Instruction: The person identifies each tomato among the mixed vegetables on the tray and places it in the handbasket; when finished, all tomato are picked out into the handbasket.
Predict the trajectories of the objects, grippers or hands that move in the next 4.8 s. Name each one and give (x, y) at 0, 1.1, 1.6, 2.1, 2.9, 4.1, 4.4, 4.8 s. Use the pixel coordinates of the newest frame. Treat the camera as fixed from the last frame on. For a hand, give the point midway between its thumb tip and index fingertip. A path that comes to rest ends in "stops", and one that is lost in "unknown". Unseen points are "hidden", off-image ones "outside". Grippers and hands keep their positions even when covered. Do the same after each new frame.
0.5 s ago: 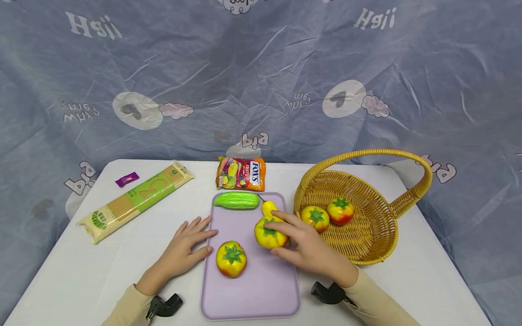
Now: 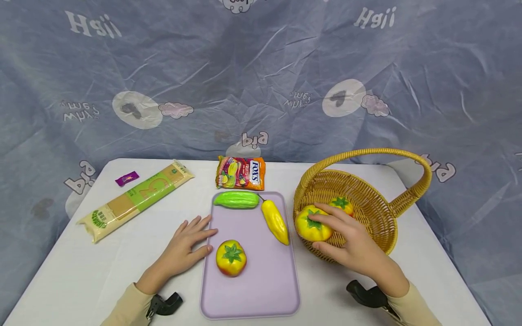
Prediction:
yellow-red tomato: (313, 224) (343, 221) (342, 229) (336, 234) stops
right hand: (316, 232) (346, 227) (347, 235) (343, 239) (340, 240) (329, 230) (287, 244) (238, 269)

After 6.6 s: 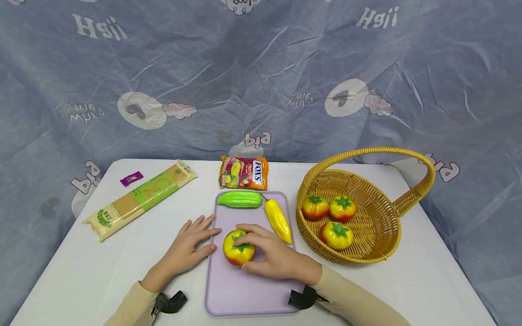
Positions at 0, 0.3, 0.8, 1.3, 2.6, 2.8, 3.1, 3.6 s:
yellow-red tomato: (238, 248) (260, 239) (314, 232) (353, 223) (366, 224) (363, 227) stops
right hand: (244, 257) (267, 250) (321, 241) (361, 229) (371, 228) (368, 232) stops

